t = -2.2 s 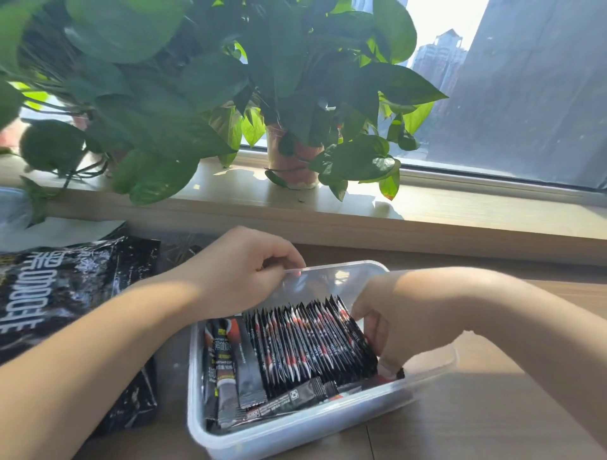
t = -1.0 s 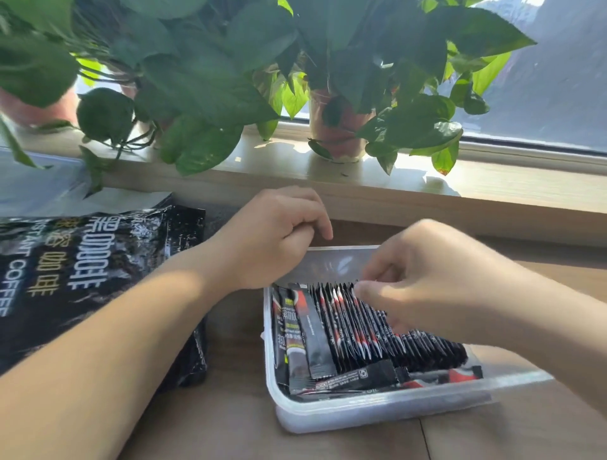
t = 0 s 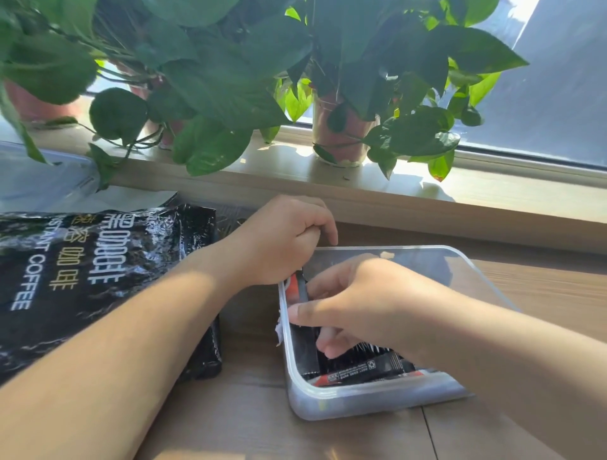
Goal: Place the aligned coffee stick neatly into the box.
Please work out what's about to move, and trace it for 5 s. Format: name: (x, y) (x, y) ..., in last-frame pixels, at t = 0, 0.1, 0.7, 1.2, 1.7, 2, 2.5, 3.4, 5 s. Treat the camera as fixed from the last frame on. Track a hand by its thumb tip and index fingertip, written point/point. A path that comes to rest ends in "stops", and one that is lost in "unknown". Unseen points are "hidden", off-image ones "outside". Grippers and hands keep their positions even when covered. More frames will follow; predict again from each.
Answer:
black and red coffee stick: (302, 327) (303, 327) (302, 330) (322, 324) (484, 275) (482, 265) (518, 288) (496, 292) (454, 323)
left hand: (311, 226)/(333, 245) (309, 226)/(333, 246) (317, 233)/(341, 237) (322, 227)/(345, 232) (323, 234)/(347, 238) (400, 252)/(422, 276) (419, 280)/(451, 303) (392, 287)/(448, 309) (405, 319)/(461, 298)
right hand: (280, 308)/(293, 315) (283, 310)/(295, 313) (284, 327)/(284, 333) (299, 320)/(306, 320) (461, 271)/(501, 276) (462, 265)/(521, 265) (497, 279)/(505, 283) (478, 289)/(493, 290) (459, 310)/(435, 273)

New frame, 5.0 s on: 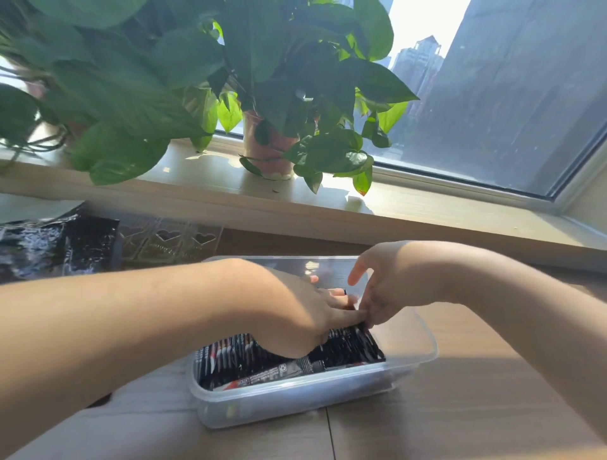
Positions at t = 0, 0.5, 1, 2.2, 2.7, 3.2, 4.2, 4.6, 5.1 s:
left hand: (320, 326)/(370, 303) (330, 348)/(373, 318) (343, 346)/(378, 316) unknown
right hand: (365, 315)/(349, 281) (366, 299)/(359, 307) (353, 272)/(358, 296) (385, 300)/(379, 280) (386, 311)/(366, 276) (347, 301)/(336, 267) (345, 296)/(336, 277) (344, 292)/(336, 275) (347, 284)/(336, 276)

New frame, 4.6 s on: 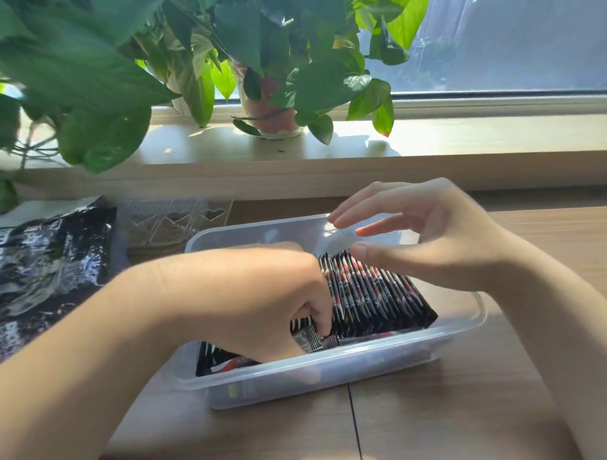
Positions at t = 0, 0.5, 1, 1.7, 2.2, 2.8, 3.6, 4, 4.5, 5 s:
small bundle of black and red coffee sticks: hidden hidden (319, 341) (314, 289) (305, 245) (273, 223) (303, 199) (305, 188) (295, 87) (272, 93)
right hand: (353, 249)/(341, 230) (357, 239)/(342, 231) (357, 230)/(344, 228) (400, 186)/(353, 205) (374, 191)/(377, 190) (380, 167)/(387, 154) (326, 179)/(317, 126) (323, 184)/(311, 132) (294, 220)/(282, 195) (353, 162)/(344, 180)

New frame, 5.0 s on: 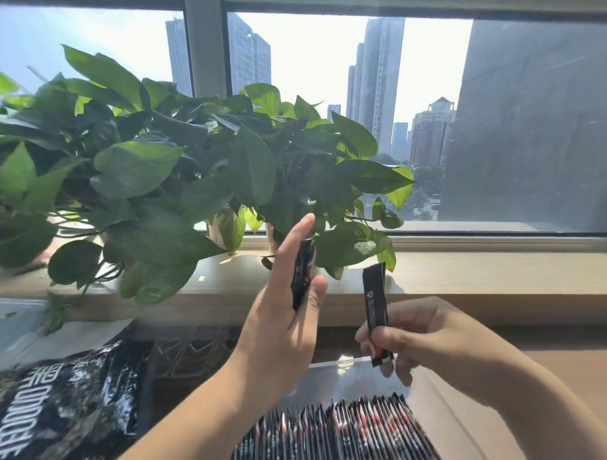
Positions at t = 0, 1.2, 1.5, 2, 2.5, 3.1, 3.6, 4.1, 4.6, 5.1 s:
small bundle of black and red coffee sticks: (303, 273) (322, 326) (319, 334) (319, 331) (323, 335) (327, 325) (336, 317) (339, 346) (328, 354) (322, 346)
left hand: (318, 276)/(312, 215) (345, 321)/(351, 279) (354, 315)/(346, 260) (370, 320)/(323, 225) (345, 296)/(326, 244) (322, 286)/(317, 256) (339, 302)/(327, 274) (346, 375)/(341, 313) (342, 384)/(339, 320) (328, 366)/(326, 330)
right hand: (368, 337)/(359, 345) (325, 364)/(321, 387) (335, 386)/(312, 395) (332, 375)/(310, 392) (332, 380)/(312, 388) (345, 336)/(311, 338) (357, 323)/(330, 328) (358, 345)/(331, 343) (347, 343)/(332, 350) (339, 373)/(329, 322)

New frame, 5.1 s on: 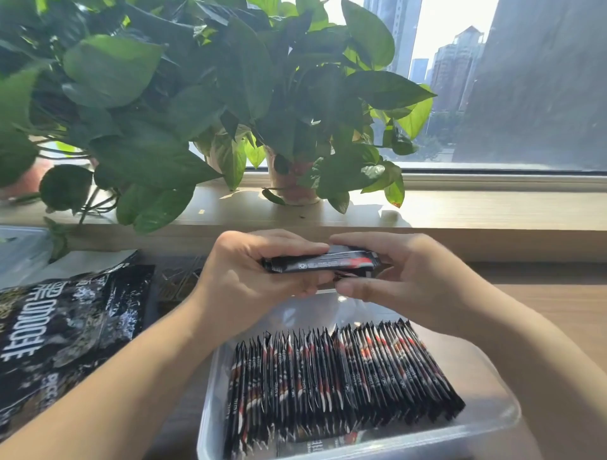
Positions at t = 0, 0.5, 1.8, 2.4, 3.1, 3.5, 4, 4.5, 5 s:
small bundle of black and red coffee sticks: (322, 263) (323, 267) (322, 272) (320, 276) (327, 273) (326, 275) (309, 324) (316, 390) (323, 410)
left hand: (327, 281)/(326, 247) (322, 277)/(325, 251) (317, 259)/(325, 252) (310, 273)/(324, 257) (321, 294)/(342, 247) (295, 284)/(305, 258) (285, 353)/(287, 311) (298, 424)/(299, 361) (300, 431)/(299, 400)
right hand: (339, 288)/(330, 242) (345, 275)/(326, 245) (342, 308)/(324, 243) (326, 296)/(308, 261) (346, 283)/(325, 249) (343, 303)/(326, 253) (327, 343)/(301, 309) (331, 405)/(295, 384) (332, 401)/(303, 383)

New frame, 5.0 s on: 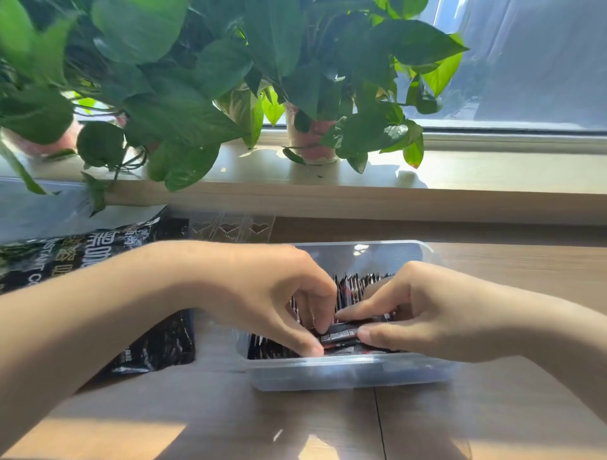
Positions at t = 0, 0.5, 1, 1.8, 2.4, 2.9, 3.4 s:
small bundle of black and red coffee sticks: (346, 337) (342, 352) (344, 354) (332, 355) (313, 355) (300, 355) (302, 357)
left hand: (329, 350)/(326, 329) (320, 352)/(332, 343) (321, 339)/(328, 334) (306, 291)/(305, 291) (312, 336)/(315, 310) (310, 356)/(316, 315) (312, 353)/(320, 315)
right hand: (353, 330)/(328, 318) (364, 341)/(346, 343) (371, 336)/(375, 333) (378, 319)/(410, 339) (372, 326)/(383, 358) (378, 328)/(392, 349) (365, 328)/(385, 354)

